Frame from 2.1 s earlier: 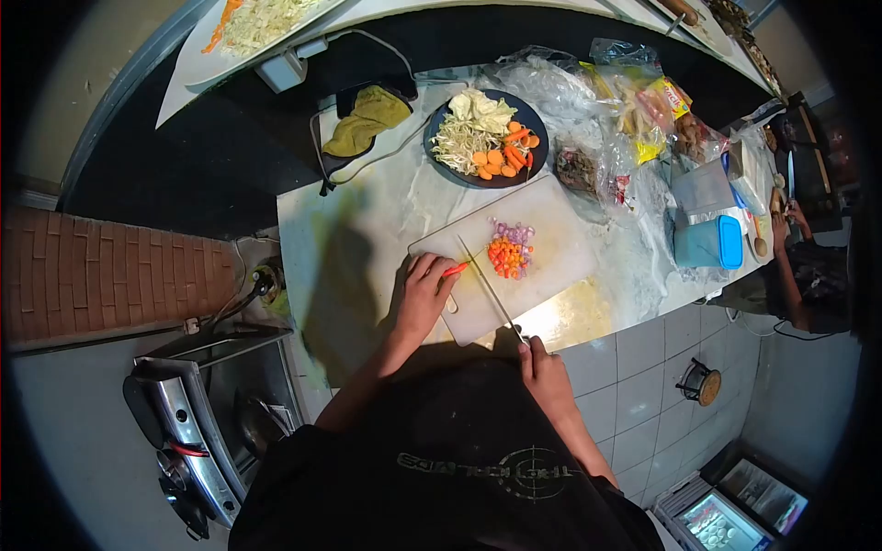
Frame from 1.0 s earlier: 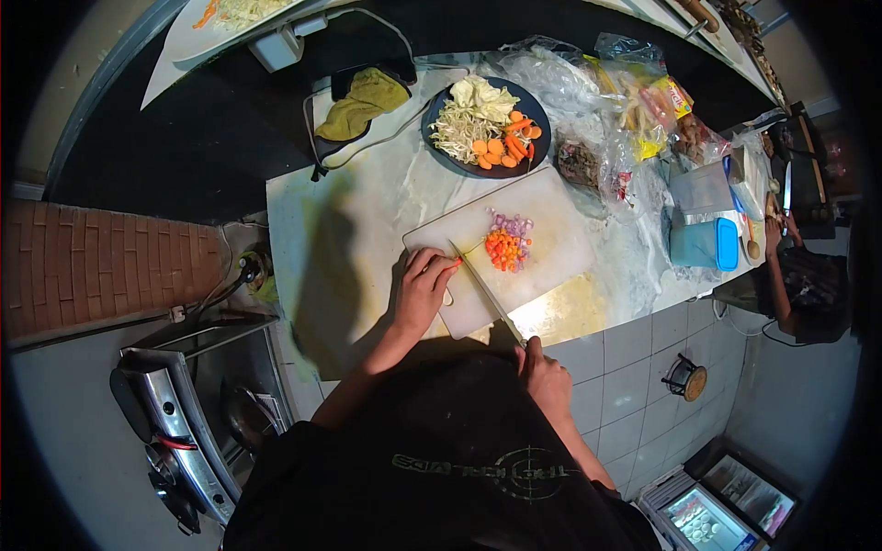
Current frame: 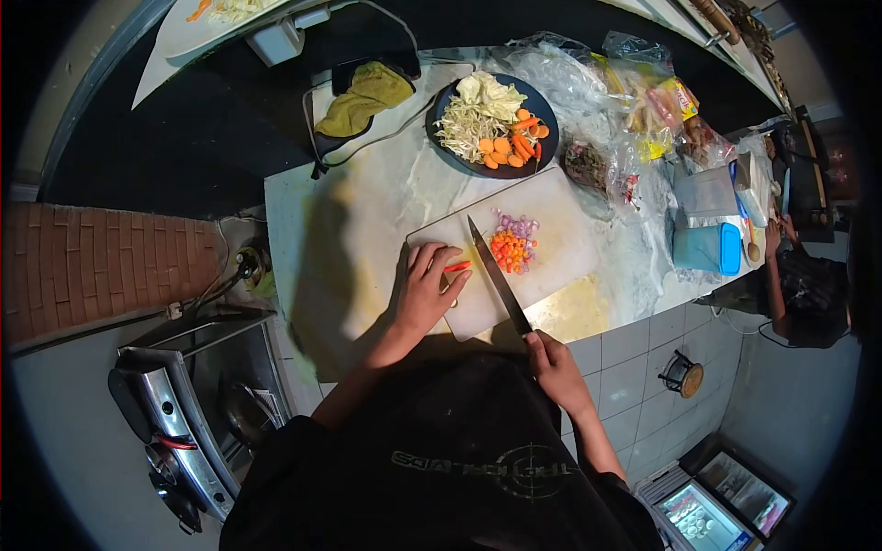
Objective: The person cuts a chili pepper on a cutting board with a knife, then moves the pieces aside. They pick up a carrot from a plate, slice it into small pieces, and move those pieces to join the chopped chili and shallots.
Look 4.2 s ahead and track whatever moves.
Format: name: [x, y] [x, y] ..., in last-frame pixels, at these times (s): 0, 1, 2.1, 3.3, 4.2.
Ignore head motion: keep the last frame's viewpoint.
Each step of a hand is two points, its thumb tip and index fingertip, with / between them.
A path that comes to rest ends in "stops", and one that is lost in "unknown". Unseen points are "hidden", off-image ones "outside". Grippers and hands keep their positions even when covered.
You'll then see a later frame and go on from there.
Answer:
long kitchen knife: [504, 289] [532, 264] [666, 185] [495, 293] [500, 295]
left hand: [465, 268]/[460, 249] [479, 265]/[481, 260] [456, 272]/[453, 260] [463, 263]/[461, 259] [472, 260]/[469, 258]
right hand: [528, 334]/[528, 344] [521, 320]/[524, 328] [647, 226]/[641, 236] [515, 334]/[521, 342] [520, 336]/[520, 346]

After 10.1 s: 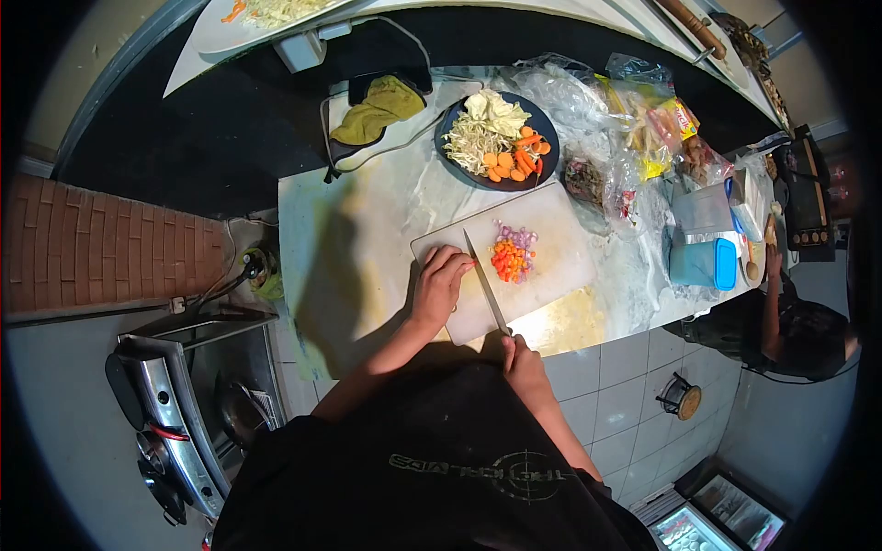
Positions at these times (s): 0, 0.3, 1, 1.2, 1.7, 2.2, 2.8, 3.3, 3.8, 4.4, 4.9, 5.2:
long kitchen knife: [491, 296] [493, 300] [497, 291] [501, 302] [503, 302] [498, 301] [505, 301] [496, 304] [493, 306] [529, 291] [547, 290] [545, 290]
red-orange chili pepper: [539, 167] [539, 167] [539, 167] [539, 167] [539, 167] [539, 167] [539, 167] [539, 167] [539, 167] [539, 167] [541, 168] [506, 176]
left hand: [468, 262]/[468, 258] [468, 262]/[466, 258] [472, 265]/[470, 263] [472, 264]/[469, 261] [471, 261]/[472, 256] [470, 261]/[471, 257] [472, 262]/[468, 259] [468, 261]/[467, 258] [467, 261]/[465, 260] [479, 235]/[482, 228] [537, 179]/[529, 177] [517, 169]/[511, 166]
right hand: [504, 336]/[511, 342] [507, 338]/[523, 342] [516, 325]/[515, 335] [519, 341]/[528, 348] [521, 344]/[520, 351] [512, 343]/[517, 350] [521, 346]/[526, 353] [515, 345]/[516, 352] [506, 341]/[518, 346] [541, 338]/[535, 352] [554, 339]/[543, 355] [554, 339]/[544, 356]

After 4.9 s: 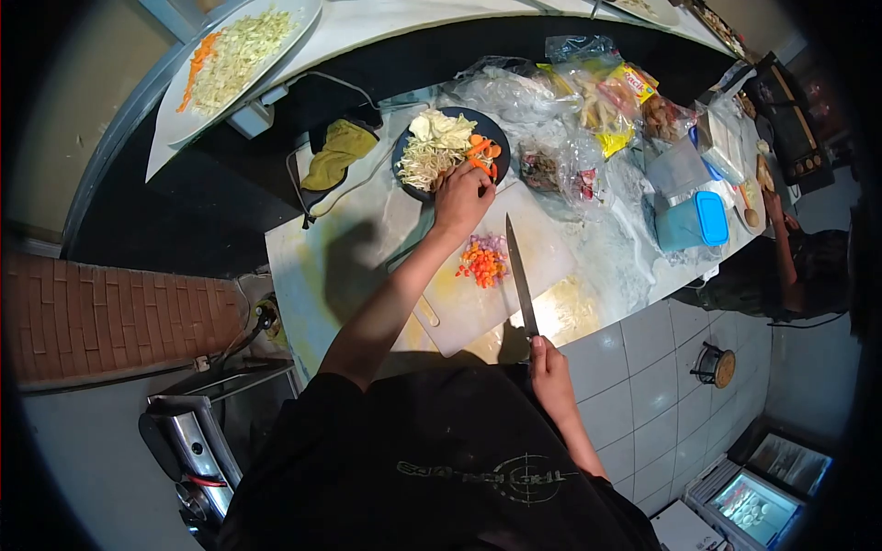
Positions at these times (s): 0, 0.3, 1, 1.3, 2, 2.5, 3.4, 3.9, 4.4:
long kitchen knife: [522, 288] [521, 288] [490, 302] [476, 306] [474, 311] [468, 298] [506, 291] [511, 252] [628, 181]
red-orange chili pepper: [493, 171] [450, 187] [427, 268] [428, 268] [422, 278] [426, 279] stops
left hand: [491, 182]/[483, 182] [458, 179]/[450, 177] [442, 272]/[434, 258] [428, 269]/[425, 264] [429, 279]/[428, 271] [428, 282]/[427, 275] [442, 256]/[439, 252] [480, 318]/[478, 313] [441, 288]/[434, 278]
right hand: [538, 335]/[533, 353] [537, 335]/[534, 354] [515, 345]/[517, 357] [503, 346]/[514, 353] [497, 350]/[515, 352] [496, 335]/[514, 337] [530, 335]/[529, 356] [494, 307]/[495, 307] [599, 230]/[597, 235]

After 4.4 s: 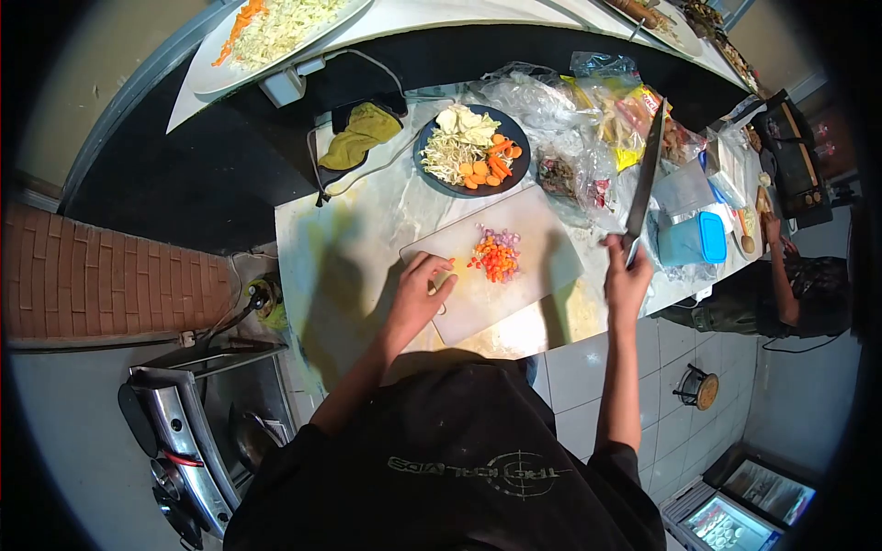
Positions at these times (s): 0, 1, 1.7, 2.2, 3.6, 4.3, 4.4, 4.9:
long kitchen knife: [642, 193] [496, 226] [548, 248] [547, 245] [485, 313] [484, 307] stops
red-orange chili pepper: [446, 263] [473, 272] [505, 142] hidden hidden hidden hidden hidden
orange chili pepper: hidden hidden hidden [500, 139] [434, 272] stops
left hand: [455, 277]/[449, 266] [461, 276]/[459, 265] [497, 152]/[503, 149] [499, 147]/[500, 141] [440, 275]/[438, 264] [434, 275]/[434, 265] stops
right hand: [611, 236]/[608, 241] [490, 278]/[490, 275] [532, 291]/[525, 294] [530, 292]/[523, 296] [509, 356]/[520, 360] [514, 344]/[526, 351] stops

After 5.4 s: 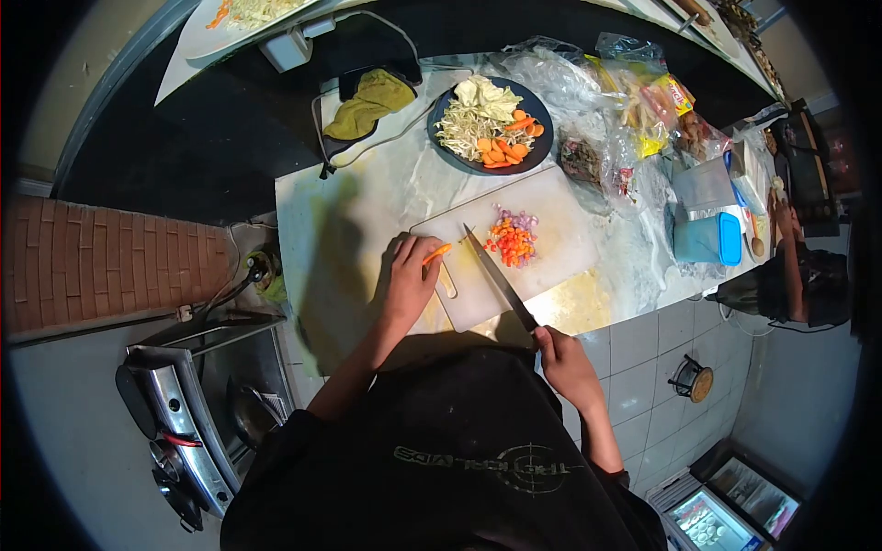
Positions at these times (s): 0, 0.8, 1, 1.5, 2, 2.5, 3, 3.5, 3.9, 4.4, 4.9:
long kitchen knife: [507, 289] [552, 237] [548, 233] [657, 152] [567, 228] [498, 285] [497, 284] [494, 287] [490, 284] [498, 290] [495, 290]
orange chili pepper: [437, 253] [440, 252] [440, 252] [439, 251] [456, 251] [461, 254] stops
left hand: [438, 255]/[437, 243] [507, 292]/[508, 284] [514, 297]/[516, 290] [437, 253]/[434, 240] [454, 255]/[455, 242] [456, 257]/[455, 249] [461, 258]/[458, 251] stops
right hand: [540, 325]/[539, 339] [528, 294]/[528, 289] [528, 292]/[526, 290] [644, 204]/[645, 196] [575, 271]/[566, 281] [523, 329]/[526, 339] [524, 330]/[530, 342] [516, 335]/[526, 344] [509, 330]/[521, 336] [517, 337]/[529, 345] [516, 336]/[523, 347]

